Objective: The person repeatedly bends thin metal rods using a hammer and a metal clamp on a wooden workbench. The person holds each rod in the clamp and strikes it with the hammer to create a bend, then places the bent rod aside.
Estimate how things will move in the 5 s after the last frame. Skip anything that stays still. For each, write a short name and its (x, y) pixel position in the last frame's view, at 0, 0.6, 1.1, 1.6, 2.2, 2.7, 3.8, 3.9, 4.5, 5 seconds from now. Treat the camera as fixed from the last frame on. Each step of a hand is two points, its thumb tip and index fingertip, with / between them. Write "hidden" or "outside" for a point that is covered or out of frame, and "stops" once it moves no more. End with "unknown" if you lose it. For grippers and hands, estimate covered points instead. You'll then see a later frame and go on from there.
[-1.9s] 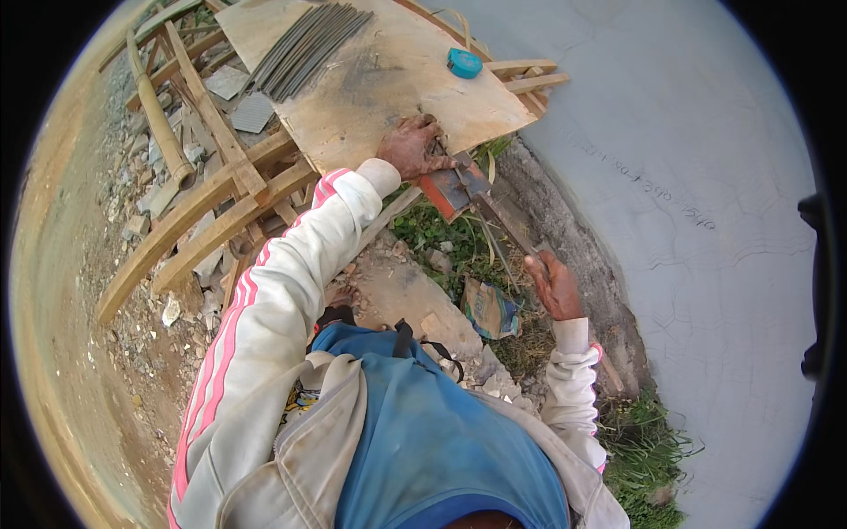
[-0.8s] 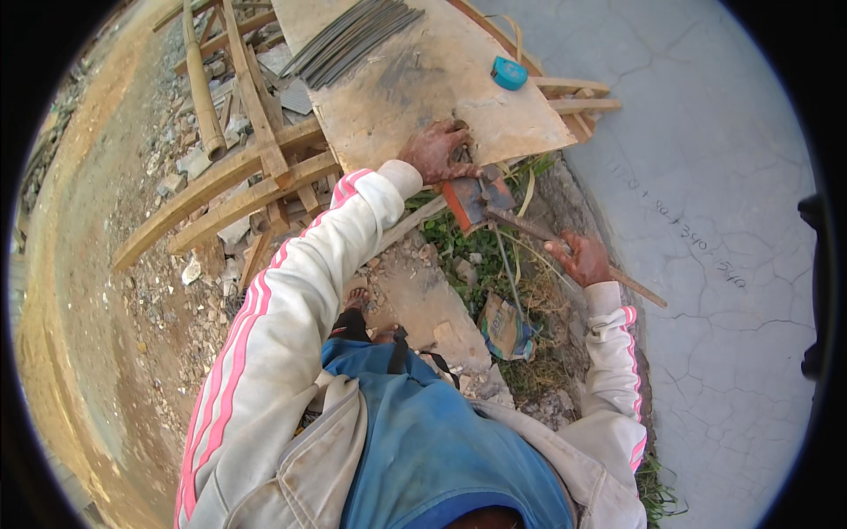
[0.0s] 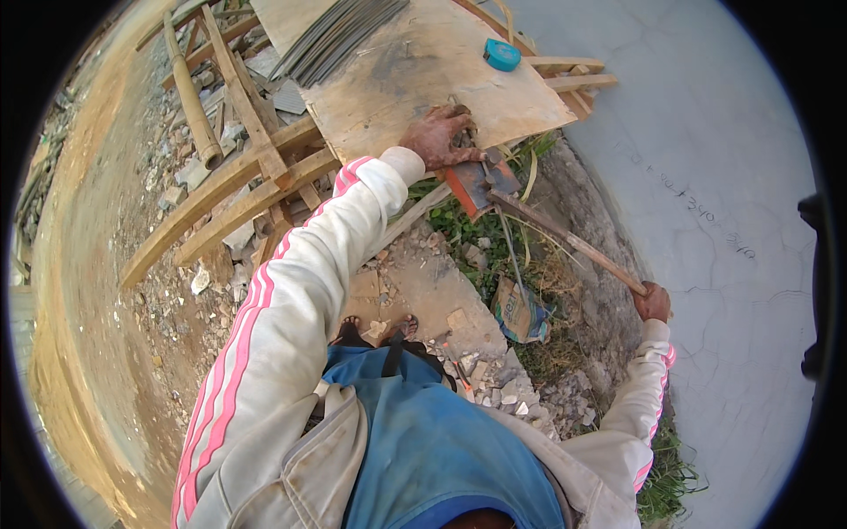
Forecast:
long rusty notched bending bar: (572, 239) (541, 267) (552, 276) (546, 286) (530, 308) (476, 310) (458, 299) (453, 300) (480, 289) (611, 293)
thin bent metal rod: (498, 208) (486, 202) (489, 189) (491, 196) (488, 198) (480, 194) (477, 192) (475, 195) (485, 192) (488, 186)
left hand: (481, 159)/(470, 127) (479, 156)/(468, 124) (468, 151)/(457, 124) (463, 269)/(442, 274) (436, 260)/(425, 249) (405, 224)/(401, 209) (394, 213)/(394, 200) (393, 209)/(392, 198) (385, 219)/(383, 208) (404, 227)/(407, 211)
right hand: (631, 287)/(640, 292) (591, 365)/(595, 369) (580, 362)/(594, 373) (554, 379)/(566, 402) (517, 400)/(526, 426) (431, 406)/(443, 421) (398, 409)/(411, 417) (390, 409)/(401, 417) (434, 421)/(433, 442) (525, 333)/(529, 345)

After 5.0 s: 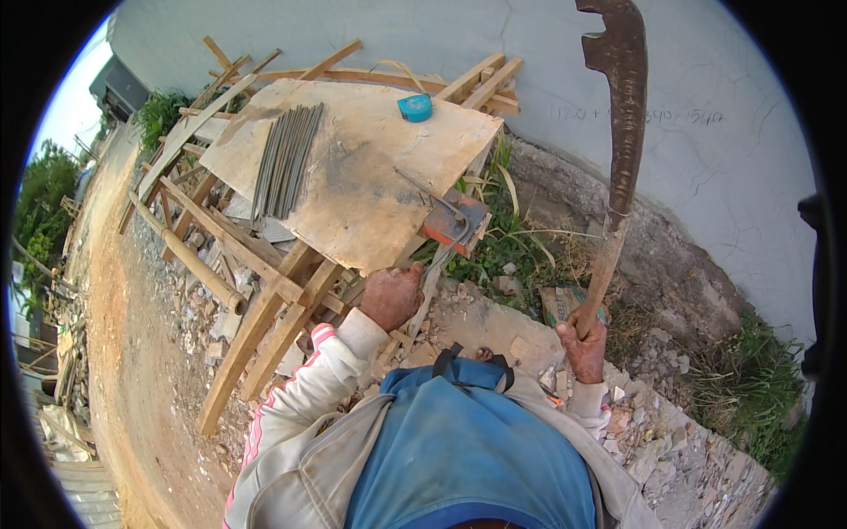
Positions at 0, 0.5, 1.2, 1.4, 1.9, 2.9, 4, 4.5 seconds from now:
long rusty notched bending bar: (611, 245) (578, 229) (523, 211) (513, 212) (510, 215) (513, 227) (510, 225) (564, 254)
thin bent metal rod: (464, 222) (431, 165) (444, 199) (437, 205) stops
left hand: (417, 292)/(413, 278) (404, 238)/(396, 231) (407, 240)/(403, 236) (401, 249)/(397, 241) (421, 224)/(420, 213) (427, 220)/(425, 213) stops
right hand: (558, 323)/(571, 331) (544, 253)/(546, 262) (516, 243)/(514, 249) (509, 249)/(510, 256) (504, 254)/(506, 263) (506, 261)/(505, 266) (504, 259)/(504, 265) (577, 278)/(586, 279)

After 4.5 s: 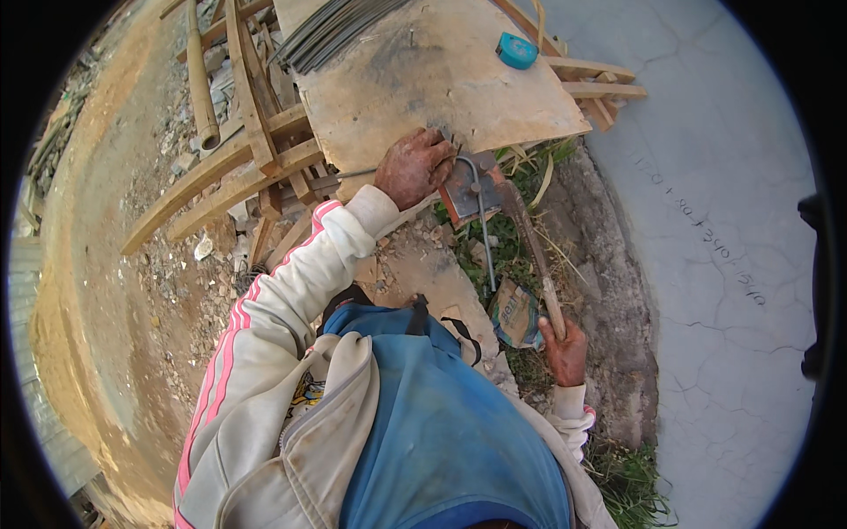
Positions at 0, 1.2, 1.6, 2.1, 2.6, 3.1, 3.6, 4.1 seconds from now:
long rusty notched bending bar: (548, 288) (568, 265) (567, 270) (529, 315) (537, 323) (528, 323) (509, 319) (487, 327)
thin bent metal rod: (463, 160) (461, 162) (466, 157) (477, 157) (485, 157) (485, 157) (481, 156) (478, 163)
left hand: (446, 165)/(450, 154) (446, 166)/(451, 157) (448, 160)/(451, 152) (464, 156)/(465, 150) (470, 153)/(476, 145) (468, 154)/(471, 148) (462, 153)/(465, 147) (447, 227)/(463, 162)
right hand: (542, 319)/(549, 325) (615, 319)/(628, 324) (626, 338)/(634, 343) (524, 425)/(531, 437) (527, 440)/(533, 453) (532, 445)/(525, 466) (501, 437)/(508, 449) (450, 441)/(466, 450)

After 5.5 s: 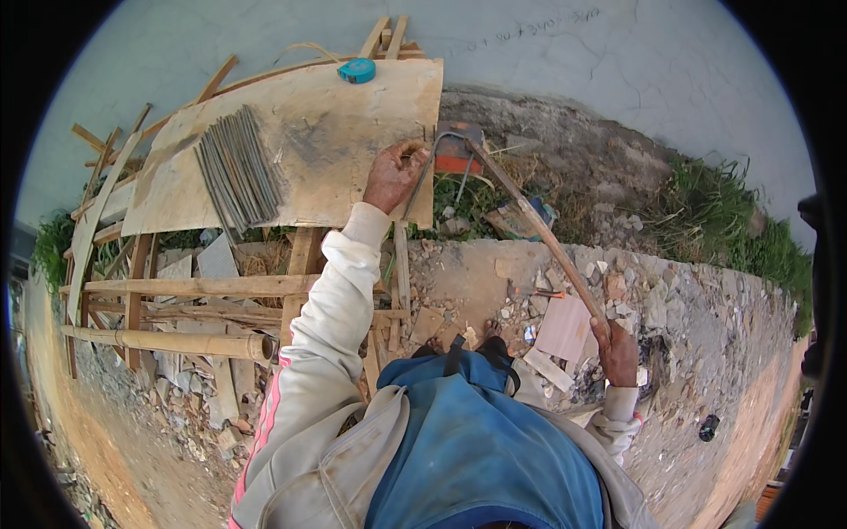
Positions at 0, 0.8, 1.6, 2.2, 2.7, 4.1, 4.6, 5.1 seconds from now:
long rusty notched bending bar: (543, 231) (600, 154) (499, 97) (471, 112) (461, 120) (545, 166) (540, 139) (529, 123)
thin bent metal rod: (443, 135) (481, 149) (428, 128) (415, 137) (421, 145) stops
left hand: (433, 155)/(426, 148) (489, 146)/(486, 152) (433, 152)/(435, 157) (409, 155)/(402, 158) (410, 161)/(403, 160) (410, 166)/(406, 156) stops
right hand: (593, 322)/(605, 334) (598, 282)/(605, 289) (509, 179)/(508, 187) (502, 158)/(505, 163) (497, 161)/(499, 164) (584, 184)/(591, 182) (575, 141)/(581, 135) (557, 112)/(562, 106)

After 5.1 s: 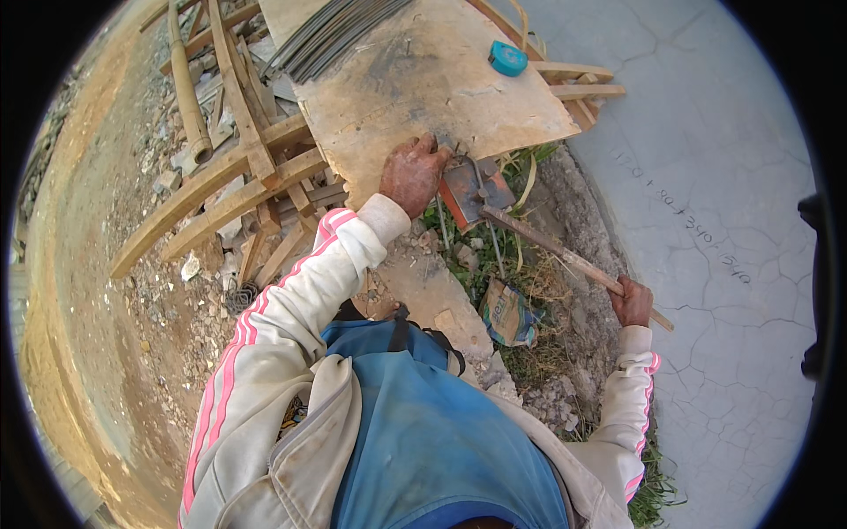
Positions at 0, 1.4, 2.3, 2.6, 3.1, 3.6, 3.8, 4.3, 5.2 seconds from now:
long rusty notched bending bar: (580, 263) (525, 318) (538, 323) (534, 324) (479, 339) (484, 336) (481, 340) (467, 327) (450, 329)
thin bent metal rod: (459, 159) (472, 159) (484, 162) (483, 163) (485, 165) (485, 165) (484, 164) (489, 170) (489, 172)
left hand: (437, 165)/(443, 157) (449, 161)/(453, 154) (451, 165)/(458, 157) (455, 165)/(457, 160) (455, 165)/(460, 160) (461, 160)/(463, 156) (460, 161)/(462, 156) (466, 164)/(466, 161) (466, 165)/(465, 164)
right hand: (610, 287)/(619, 289) (529, 368)/(534, 376) (539, 370)/(554, 378) (533, 374)/(547, 387) (465, 386)/(473, 406) (465, 390)/(474, 402) (463, 395)/(472, 404) (432, 406)/(430, 425) (407, 404)/(406, 423)

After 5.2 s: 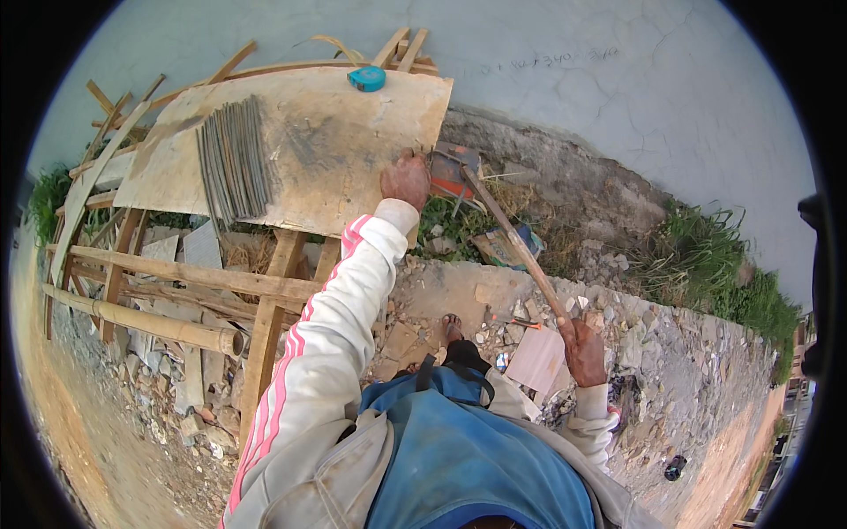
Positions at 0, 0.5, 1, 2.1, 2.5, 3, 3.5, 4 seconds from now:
long rusty notched bending bar: (525, 258) (520, 264) (551, 211) (473, 144) (484, 132) (451, 116) (457, 123) (466, 132)
thin bent metal rod: (438, 155) (435, 153) (435, 163) (430, 160) (436, 165) (422, 169) (426, 171) (430, 163)
left hand: (421, 165)/(418, 165) (420, 163)/(415, 160) (410, 162)/(406, 162) (410, 164)/(405, 160) (429, 186)/(402, 165) (400, 187)/(391, 183) (401, 191)/(391, 191) (405, 180)/(396, 177)
right hand: (559, 321)/(568, 338) (549, 330)/(555, 341) (525, 257)/(525, 272) (474, 187)/(475, 191) (477, 155)/(476, 156) (453, 144)/(451, 145) (465, 152)/(463, 158) (468, 157)/(468, 161)

